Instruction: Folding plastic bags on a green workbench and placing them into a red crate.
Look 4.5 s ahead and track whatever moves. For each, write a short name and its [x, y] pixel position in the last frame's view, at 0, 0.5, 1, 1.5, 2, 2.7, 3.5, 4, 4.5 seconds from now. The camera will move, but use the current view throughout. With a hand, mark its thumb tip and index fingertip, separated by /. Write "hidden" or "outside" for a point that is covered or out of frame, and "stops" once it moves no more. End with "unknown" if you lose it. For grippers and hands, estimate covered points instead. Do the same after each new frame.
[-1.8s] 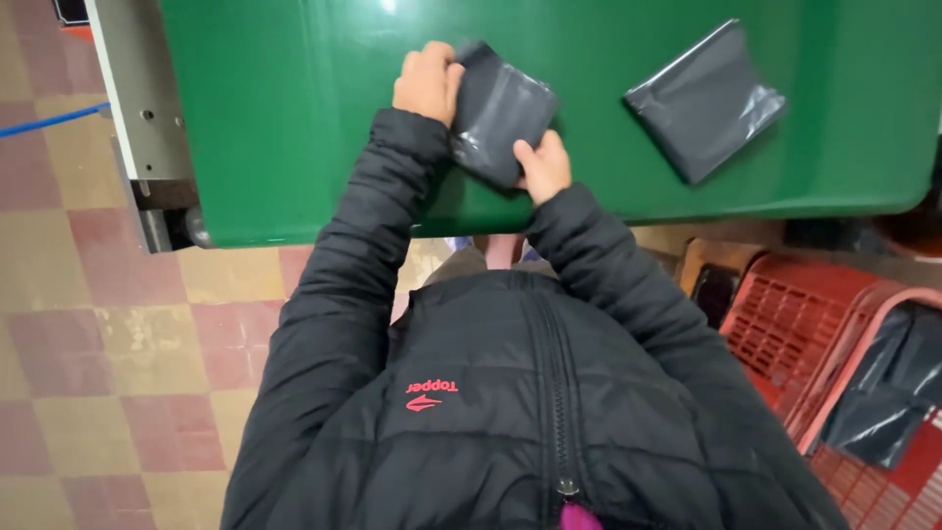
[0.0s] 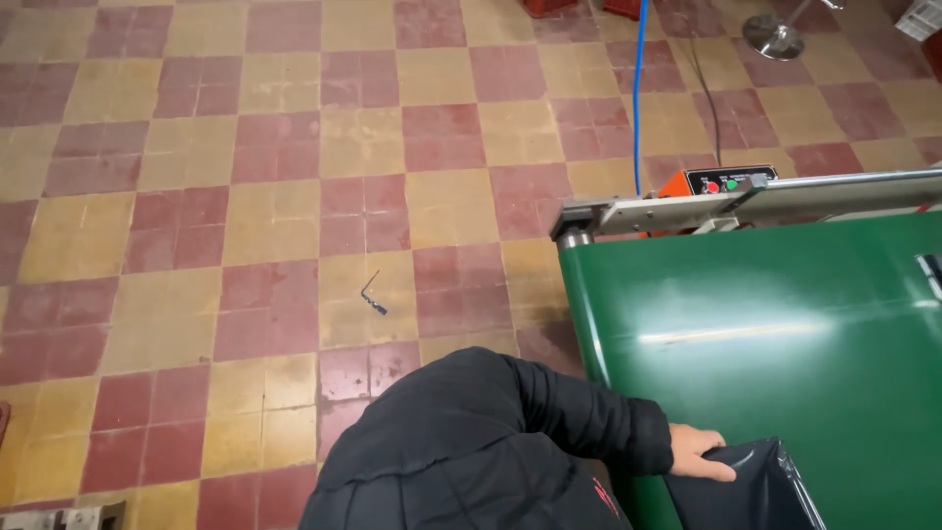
black plastic bag: [743, 489] [744, 491] outside outside outside hidden hidden hidden hidden
black plastic bag: [754, 492] [755, 493] outside outside outside hidden hidden hidden hidden
left hand: [735, 477]/[726, 452] [721, 465]/[712, 454] [727, 491]/[695, 485] outside/[700, 522] outside [744, 522]/[746, 519] [891, 523]/[901, 505] [826, 501]/outside outside

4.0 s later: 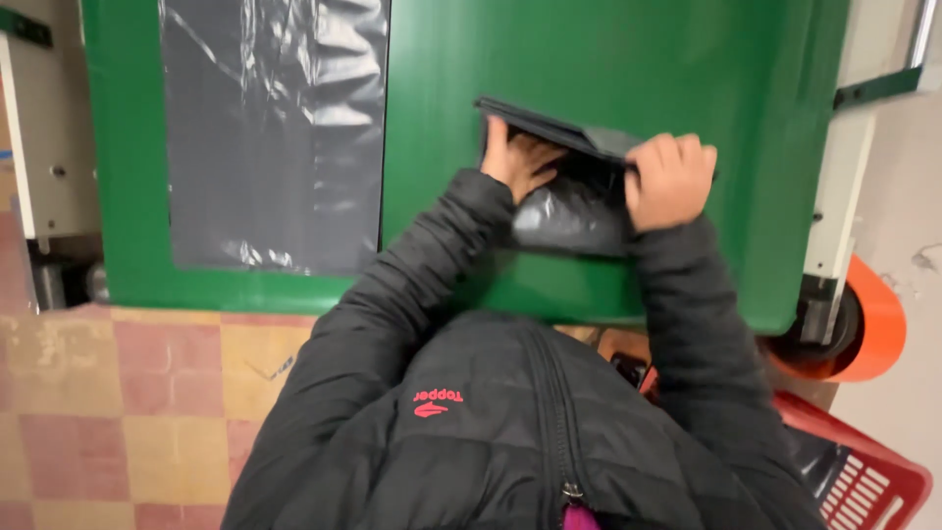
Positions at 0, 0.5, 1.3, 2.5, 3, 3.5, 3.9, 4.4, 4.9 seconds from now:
black plastic bag: [574, 180] [606, 208] [598, 193] [537, 257] stops
black plastic bag: [275, 125] [275, 125] [275, 125] [245, 176] [316, 99] [317, 93] [328, 95] [318, 126] [322, 158]
left hand: [507, 116]/[551, 119] [525, 256]/[529, 217] [573, 174]/[560, 161] [276, 305]/[274, 299] [229, 3]/outside outside [297, 58]/[322, 62] [185, 74]/[239, 67] [285, 207]/[286, 197]
right hand: [627, 167]/[630, 156] [623, 252]/[623, 243] [613, 219]/[608, 205] [369, 290]/[363, 283] [400, 57]/[409, 47] [384, 39]/outside [394, 41]/[400, 14] [374, 169]/[364, 163] [302, 224]/[277, 188]

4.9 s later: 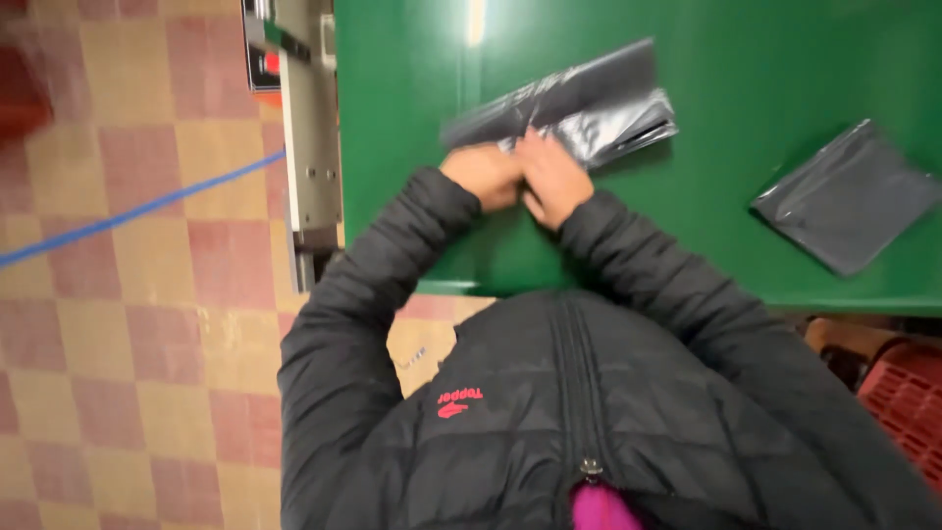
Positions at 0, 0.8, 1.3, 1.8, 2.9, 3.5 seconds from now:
black plastic bag: [849, 197] [849, 197] [836, 177] [869, 207] [850, 468] [921, 500]
black plastic bag: [567, 115] [595, 122] [783, 167] [756, 175] [865, 474] [906, 495]
left hand: [514, 178]/[512, 168] [584, 100]/[563, 87] [777, 139]/[750, 113] [783, 159]/[782, 138] [858, 350]/[890, 327] [848, 366]/[869, 357]
right hand: [540, 190]/[523, 153] [623, 147]/[621, 147] [824, 171]/[900, 155] [833, 184]/[932, 114] [834, 489]/[822, 487] [818, 447]/[858, 440]

